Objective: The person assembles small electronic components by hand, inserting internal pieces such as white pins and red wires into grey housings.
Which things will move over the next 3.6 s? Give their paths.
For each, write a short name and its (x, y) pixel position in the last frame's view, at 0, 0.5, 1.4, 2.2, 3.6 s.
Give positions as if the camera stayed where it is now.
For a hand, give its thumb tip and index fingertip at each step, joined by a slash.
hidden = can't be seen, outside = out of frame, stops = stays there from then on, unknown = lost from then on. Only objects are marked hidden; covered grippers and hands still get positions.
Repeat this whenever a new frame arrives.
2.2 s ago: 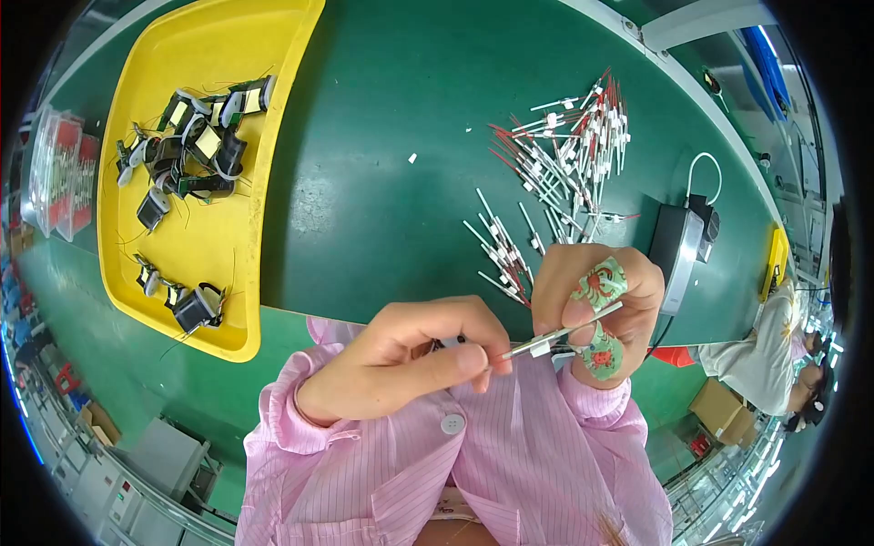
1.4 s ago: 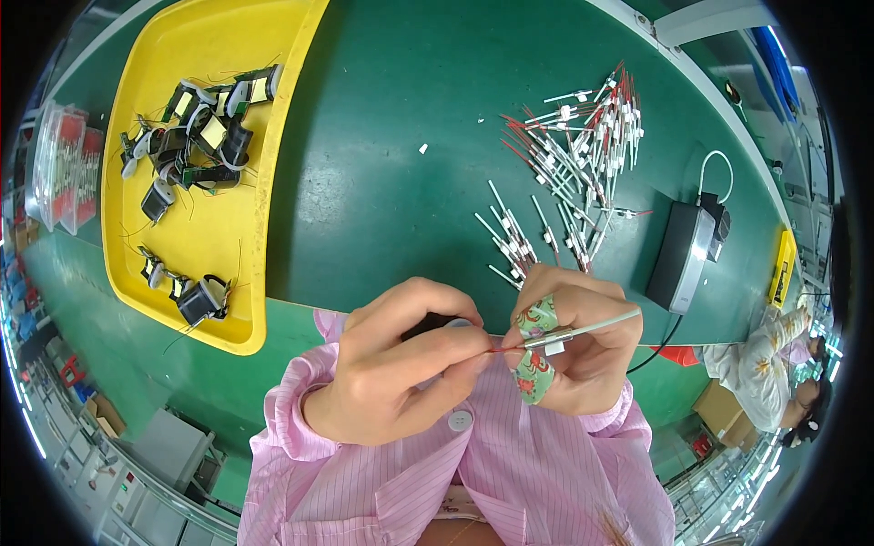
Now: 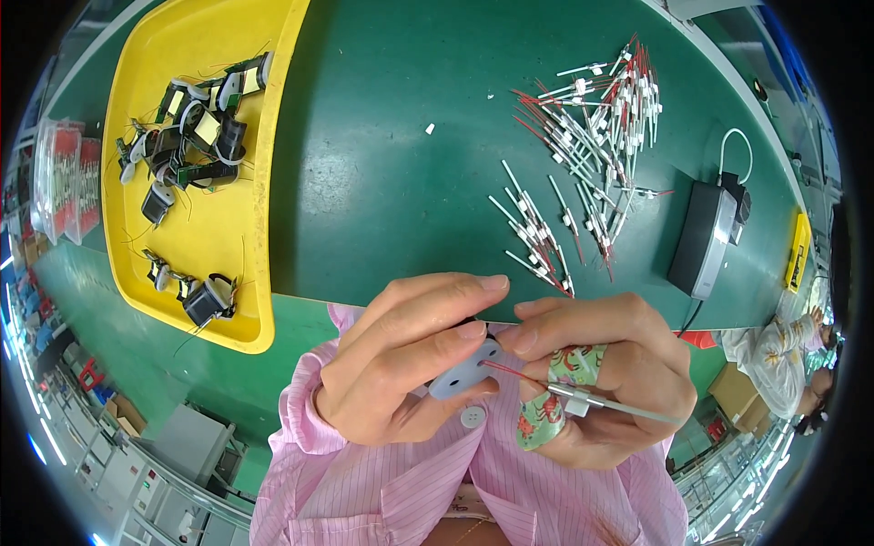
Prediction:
black module with grey end cap: (462, 363) (461, 363) (443, 359) (444, 352) (447, 366)
white pin with red wires: (579, 396) (569, 412) (553, 398) (546, 383) (584, 389)
left hand: (496, 389)/(483, 321) (497, 383)/(484, 319) (488, 381)/(467, 315) (477, 350)/(461, 300) (493, 391)/(463, 327)
right hand: (515, 379)/(550, 365) (510, 389)/(537, 374) (481, 384)/(530, 374) (481, 369)/(524, 364) (509, 398)/(550, 368)

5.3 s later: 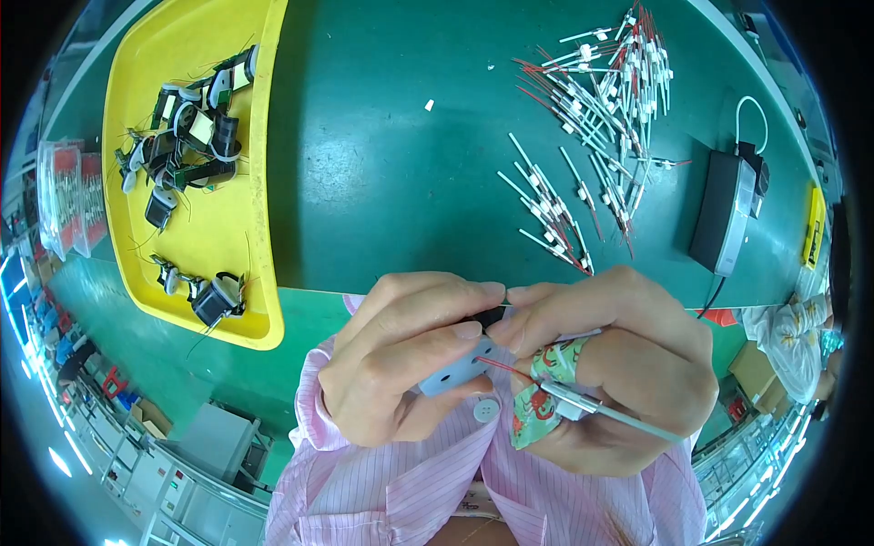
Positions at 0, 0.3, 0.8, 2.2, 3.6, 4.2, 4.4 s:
black module with grey end cap: (459, 355) (459, 354) (458, 354) (445, 360) (431, 346) (447, 321) (460, 322)
white pin with red wires: (576, 400) (571, 403) (570, 402) (552, 418) (517, 367) (502, 321) (510, 317)
left hand: (499, 383)/(470, 326) (505, 382)/(475, 326) (505, 384)/(472, 326) (495, 398)/(455, 332) (488, 365)/(450, 316) (456, 326)/(455, 287) (467, 343)/(461, 284)
right hand: (503, 385)/(572, 383) (502, 395)/(551, 378) (500, 400)/(539, 375) (461, 399)/(552, 393) (502, 386)/(518, 346) (546, 345)/(543, 327) (543, 338)/(542, 315)

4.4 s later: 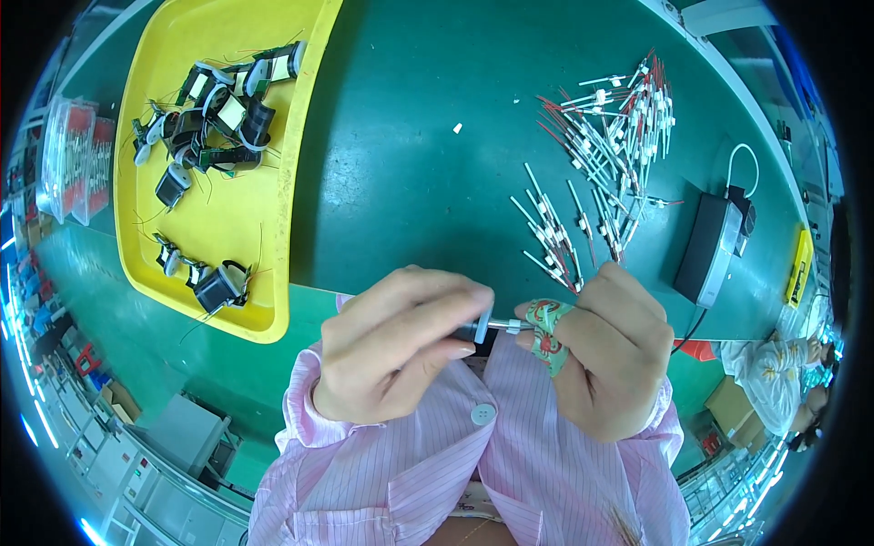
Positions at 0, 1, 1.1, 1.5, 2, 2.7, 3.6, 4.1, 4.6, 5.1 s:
black module with grey end cap: (472, 325) outside hidden hidden hidden hidden hidden hidden hidden hidden
white pin with red wires: (515, 325) outside hidden hidden hidden hidden hidden hidden hidden hidden
black module with grey end cap: (216, 288) (209, 291) (209, 283) (174, 297) (387, 257) (479, 284) (508, 341) (505, 348) (504, 350) (499, 353)
white pin with red wires: hidden hidden hidden hidden (576, 170) (592, 284) (645, 328) (642, 361) (616, 386) (609, 393)
left hand: (474, 346)/(479, 289) (230, 308)/(209, 268) (230, 303)/(213, 260) (149, 330)/(166, 270) (353, 252)/(397, 234) (500, 305)/(507, 296) (521, 356)/(524, 292) (522, 375)/(522, 317) (524, 374)/(519, 318) (516, 376)/(507, 322)
right hand: (542, 346)/(546, 323) outside outside (557, 198)/(568, 195) (578, 175)/(574, 161) (599, 320)/(605, 260) (570, 343)/(588, 316) (572, 377)/(599, 350) (551, 373)/(592, 360) (549, 375)/(578, 363)

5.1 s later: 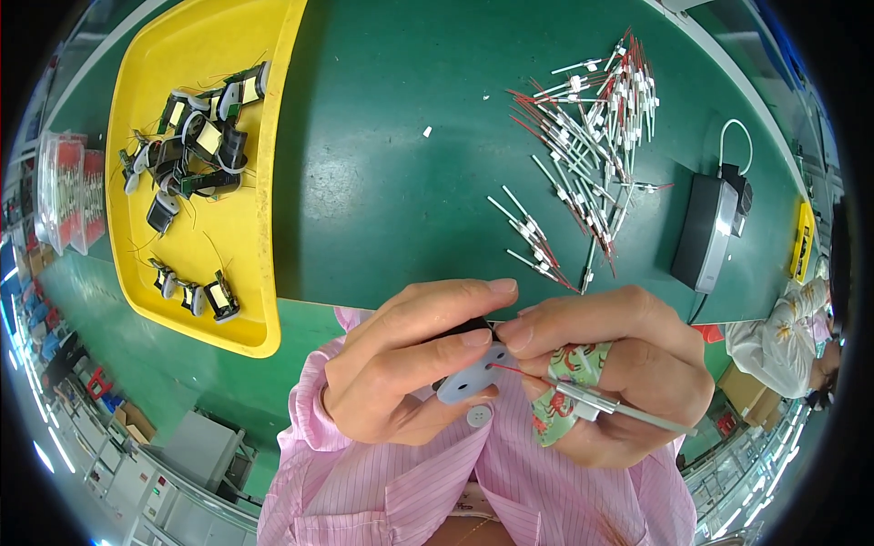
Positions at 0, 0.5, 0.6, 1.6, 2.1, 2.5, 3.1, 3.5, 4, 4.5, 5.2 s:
black module with grey end cap: (467, 364) (465, 364) (469, 371) (452, 328) (458, 323) (436, 335) (439, 308) outside hidden hidden hidden
white pin with red wires: (589, 400) (562, 423) (542, 418) (506, 332) (503, 325) (486, 335) (479, 311) outside hidden hidden hidden
black module with grey end cap: (221, 296) (221, 296) (221, 296) (221, 296) (221, 296) (221, 296) (221, 296) (221, 296) (215, 290) (253, 298) (412, 339)
white pin with red wires: hidden hidden hidden hidden hidden hidden hidden hidden hidden (566, 284) (574, 323)
left hand: (497, 383)/(476, 332) (496, 375)/(480, 327) (499, 375)/(486, 309) (466, 355)/(456, 300) (470, 348)/(459, 295) (447, 353)/(442, 307) (446, 333)/(423, 266) (235, 317)/(214, 319) (213, 297)/(203, 263) (276, 314)/(236, 282) (480, 354)/(490, 343)
right hand: (525, 383)/(555, 371) (507, 386)/(555, 386) (496, 378)/(538, 373) (562, 339)/(536, 325) (537, 347)/(519, 335) (547, 357)/(510, 336) (520, 325)/(490, 310) outside (570, 265)/(563, 260) (571, 279)/(588, 258) (590, 329)/(608, 277)

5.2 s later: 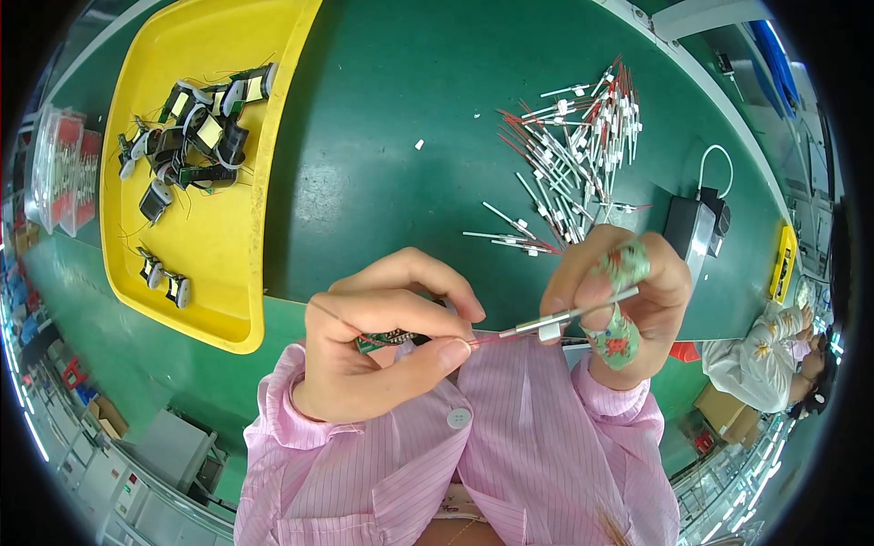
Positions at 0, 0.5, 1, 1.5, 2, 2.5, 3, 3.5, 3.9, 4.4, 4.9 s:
black module with grey end cap: (396, 336) (413, 319) (394, 312) (406, 297) (404, 310) (407, 296) (437, 355) (435, 363) (438, 365) (441, 360) (427, 345)
white pin with red wires: (549, 324) (563, 341) (580, 302) (574, 306) (556, 340) (573, 301) (580, 364) (558, 403) (543, 413) (509, 424) (486, 349)
left hand: (460, 351)/(470, 343) (460, 353)/(473, 339) (399, 319)/(413, 243) (405, 306)/(404, 255) (440, 326)/(454, 289) (412, 318)/(418, 285) (468, 377)/(447, 331) (475, 395)/(442, 350) (463, 401)/(448, 350) (475, 390)/(459, 343) (459, 382)/(445, 307)
right hand: (564, 329)/(581, 281) (507, 363)/(501, 341) (511, 333)/(519, 310) (520, 305)/(529, 284) (498, 343)/(507, 330) (509, 322)/(517, 304) (503, 373)/(532, 353) (482, 379)/(524, 374) (471, 389)/(540, 391) (460, 385)/(501, 372) (514, 360)/(524, 347)

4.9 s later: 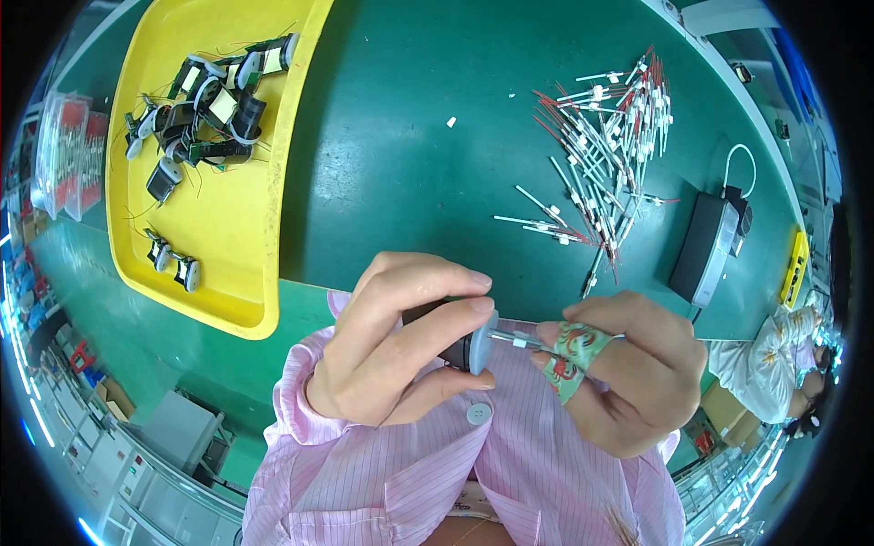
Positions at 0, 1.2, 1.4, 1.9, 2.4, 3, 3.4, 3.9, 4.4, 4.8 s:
black module with grey end cap: (462, 336) (464, 323) (458, 324) (476, 293) outside hidden hidden hidden hidden hidden
white pin with red wires: (523, 341) (516, 321) (508, 328) (514, 294) outside hidden hidden hidden hidden hidden
black module with grey end cap: (187, 273) (187, 273) (187, 273) (187, 273) (190, 264) (232, 291) (404, 288) (476, 310) (456, 310) (485, 339)
white pin with red wires: (552, 212) (552, 212) (552, 212) (552, 212) (552, 212) (550, 209) (602, 312) (598, 332) (594, 326) (644, 306)
left hand: (491, 376)/(484, 295) (480, 358)/(478, 299) (469, 354)/(477, 294) (473, 322)/(480, 254) (195, 275)/(181, 247) (254, 302)/(209, 267) (358, 315)/(414, 252) (516, 353)/(527, 340) (512, 341)/(515, 322) (513, 361)/(513, 279)
right hand: (550, 353)/(563, 341) (536, 340)/(543, 322) (528, 351)/(534, 330) (522, 319)/(520, 302) outside (560, 215)/(567, 205) (609, 311)/(617, 288) (605, 328)/(618, 309) (531, 353)/(547, 335) (575, 331)/(589, 309)

